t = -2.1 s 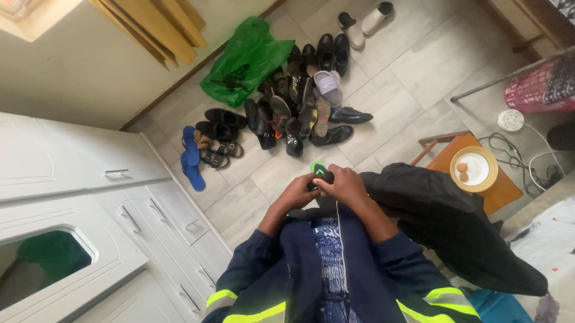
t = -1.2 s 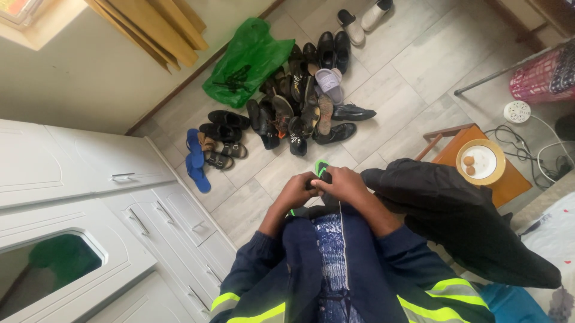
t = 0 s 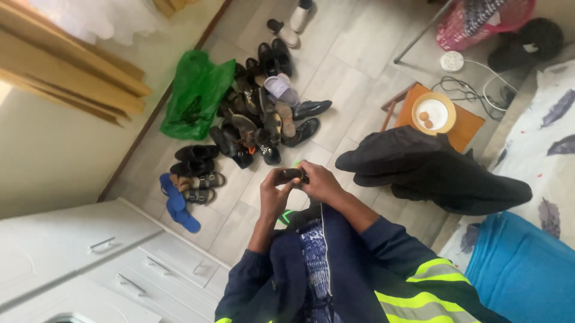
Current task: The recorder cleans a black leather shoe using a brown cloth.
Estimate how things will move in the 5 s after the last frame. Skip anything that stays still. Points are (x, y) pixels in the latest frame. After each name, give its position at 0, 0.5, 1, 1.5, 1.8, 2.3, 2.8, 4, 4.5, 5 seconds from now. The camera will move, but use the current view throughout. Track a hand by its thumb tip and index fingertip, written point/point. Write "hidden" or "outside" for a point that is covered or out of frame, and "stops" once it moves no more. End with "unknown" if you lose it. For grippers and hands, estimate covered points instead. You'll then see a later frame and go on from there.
small black shoe polish bottle: (289, 175) (323, 147) (372, 105) (415, 59) (437, 59) (452, 63) (460, 57) (508, 43) (526, 49) (473, 29)
clear plastic cap: hidden (342, 149) (393, 123) (441, 91) (469, 72) stops
wooden chair with orange seat: (433, 124) (433, 124) (433, 124) (433, 124) (492, 34) (494, 31) (490, 35) (509, 21) (504, 31) (494, 51)
black jacket: (427, 170) (427, 170) (427, 170) (427, 170) (466, 81) (480, 69) (483, 59) outside outside (534, 45)
yellow-rimmed bowl with two eggs: (433, 114) (433, 114) (433, 114) (433, 114) (433, 114) outside (503, 5) outside (505, 7) (489, 33)
left hand: (298, 180)/(290, 171) (333, 150)/(326, 140) (380, 110)/(377, 96) (419, 63)/(420, 47) (444, 63)/(443, 50) (460, 68)/(457, 57) (467, 59)/(462, 48) (517, 54)/(521, 36) (537, 54)/(536, 38) (492, 27)/(481, 17)
right hand: (294, 183)/(300, 170) (332, 161)/(337, 149) (390, 121)/(392, 120) (431, 97)/(430, 98) (418, 102)/(416, 104) (423, 97)/(420, 99) (431, 90)/(427, 92) (479, 70)/(469, 68) (493, 72)/(485, 73) (497, 58)/(496, 63)

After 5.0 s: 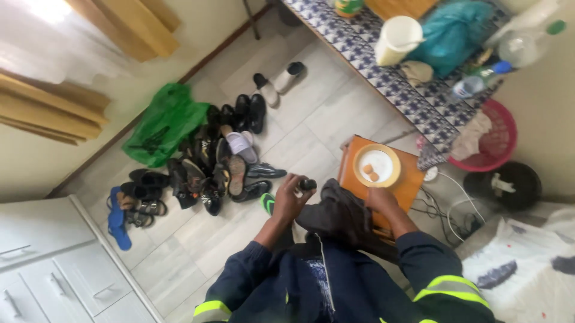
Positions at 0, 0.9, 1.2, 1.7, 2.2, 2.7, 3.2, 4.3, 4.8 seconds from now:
small black shoe polish bottle: (305, 185) (228, 103) (253, 52) (319, 5) (335, 18) stops
wooden chair with orange seat: (382, 181) (368, 173) (368, 173) (368, 173) (368, 173) (368, 173) hidden hidden hidden
yellow-rimmed bowl with two eggs: (376, 166) (360, 164) (360, 164) (360, 164) (360, 164) (360, 164) hidden hidden hidden
left hand: (314, 190)/(307, 180) (214, 126)/(201, 94) (232, 74)/(226, 48) (302, 16)/outside (312, 32)/(318, 6) (285, 28)/(284, 15) (226, 46)/(220, 36) (173, 96)/(170, 90) (215, 95)/(215, 96)
right hand: (368, 195)/(370, 198) (223, 113)/(230, 96) (246, 61)/(255, 47) (309, 6)/(317, 6) (328, 15)/(335, 20) (307, 56)/(327, 51) (248, 82)/(252, 80) (208, 110)/(210, 105) (229, 94)/(233, 92)

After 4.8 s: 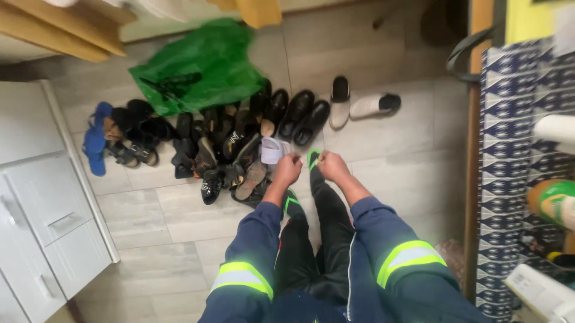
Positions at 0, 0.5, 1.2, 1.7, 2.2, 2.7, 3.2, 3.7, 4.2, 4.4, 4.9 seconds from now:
black leather lace-up shoe: (312, 123) (312, 123) (310, 121) (312, 121) (305, 132) (271, 162) (251, 199) (205, 222) (166, 244) (142, 255) (89, 231)
left hand: (301, 160)/(298, 155) (303, 137)/(306, 135) (308, 132)/(306, 129) (308, 128)/(307, 127) (288, 147)/(288, 141) (266, 177)/(266, 174) (248, 214)/(250, 217) (202, 232)/(203, 233) (155, 245)/(149, 246) (127, 252)/(125, 252) (81, 236)/(82, 235)
right hand: (316, 163)/(321, 159) (315, 139)/(316, 138) (322, 142)/(323, 134) (329, 143)/(329, 140) (321, 143)/(323, 131) (294, 155)/(293, 151) (293, 157)/(292, 154) (245, 180)/(244, 174) (196, 210)/(197, 205) (158, 231)/(158, 226) (98, 203)/(100, 199)

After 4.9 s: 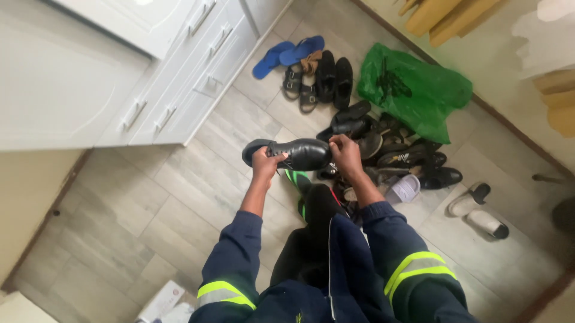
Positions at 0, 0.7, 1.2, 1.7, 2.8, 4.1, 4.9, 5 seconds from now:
black leather lace-up shoe: (289, 154) (267, 81) (273, 77) (275, 77) (329, 154) (467, 277) (533, 317) (547, 321)
brown cloth: (311, 62) (311, 62) (311, 62) (294, 74) (377, 207) (432, 310) (489, 321) (493, 314)
left hand: (286, 154)/(281, 151) (270, 85)/(262, 80) (274, 86)/(273, 79) (275, 82)/(272, 77) (337, 142)/(338, 142) (433, 247)/(435, 244) (469, 298)/(495, 294) (502, 291)/(521, 300)
right hand: (332, 143)/(332, 140) (308, 78)/(308, 78) (298, 88)/(299, 82) (302, 78)/(303, 77) (405, 270)/(414, 247) outside outside outside

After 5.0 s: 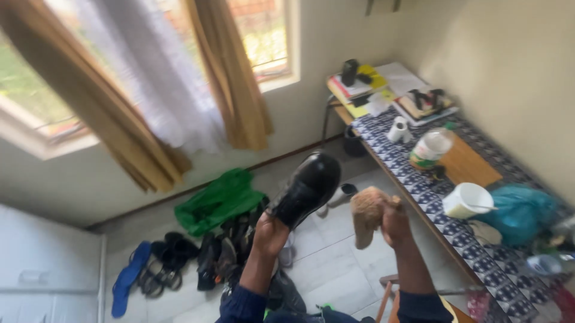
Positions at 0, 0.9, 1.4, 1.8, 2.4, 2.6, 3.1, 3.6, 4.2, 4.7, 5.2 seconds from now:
black leather lace-up shoe: (304, 190) (296, 178) (273, 202) (250, 192) (257, 194) (255, 197) (253, 197) (254, 197) (266, 203) (304, 177) (290, 180)
brown cloth: (368, 213) (320, 208) (327, 172) (305, 197) (315, 209) (299, 205) (306, 190) (298, 203) (305, 188) (314, 193) (310, 198)
left hand: (275, 206)/(284, 198) (275, 202)/(289, 195) (269, 193)/(283, 189) (287, 207)/(284, 201) (289, 219)/(282, 212) (293, 227)/(289, 214) (290, 217)/(285, 208) (297, 212)/(290, 199) (265, 203)/(282, 197) (269, 199)/(288, 190) (258, 193)/(280, 181)
right hand: (378, 198)/(373, 194) (310, 203)/(299, 205) (294, 202)/(290, 170) (300, 202)/(291, 180) (309, 201)/(305, 193) (278, 189)/(276, 182) (308, 196)/(306, 184) (249, 238)/(235, 229) (293, 190)/(292, 175) (292, 202)/(290, 185) (304, 213)/(310, 194)

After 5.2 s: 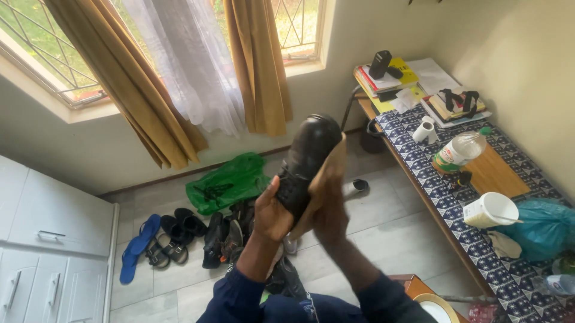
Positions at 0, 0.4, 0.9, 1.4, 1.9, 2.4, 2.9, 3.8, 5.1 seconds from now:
black leather lace-up shoe: (306, 165) (307, 165) (309, 192) (305, 171) (279, 137) (274, 138) (265, 147) (261, 149) (290, 184)
brown cloth: (325, 184) (342, 174) (371, 172) (340, 148) (295, 223) (313, 220) (355, 191) (349, 204) (320, 148)
left hand: (273, 177)/(296, 165) (283, 183)/(304, 168) (281, 178)/(312, 176) (260, 163)/(309, 152) (227, 152)/(261, 130) (293, 164)/(286, 149) (274, 165)/(270, 149) (267, 172)/(265, 155) (277, 182)/(295, 173)
right hand: (319, 198)/(326, 179) (339, 170)/(336, 146) (317, 173)/(314, 162) (324, 154)/(321, 133) (311, 200)/(306, 191) (331, 193)/(325, 177) (392, 186)/(375, 173) (350, 178)/(354, 169) (292, 166)/(286, 151)

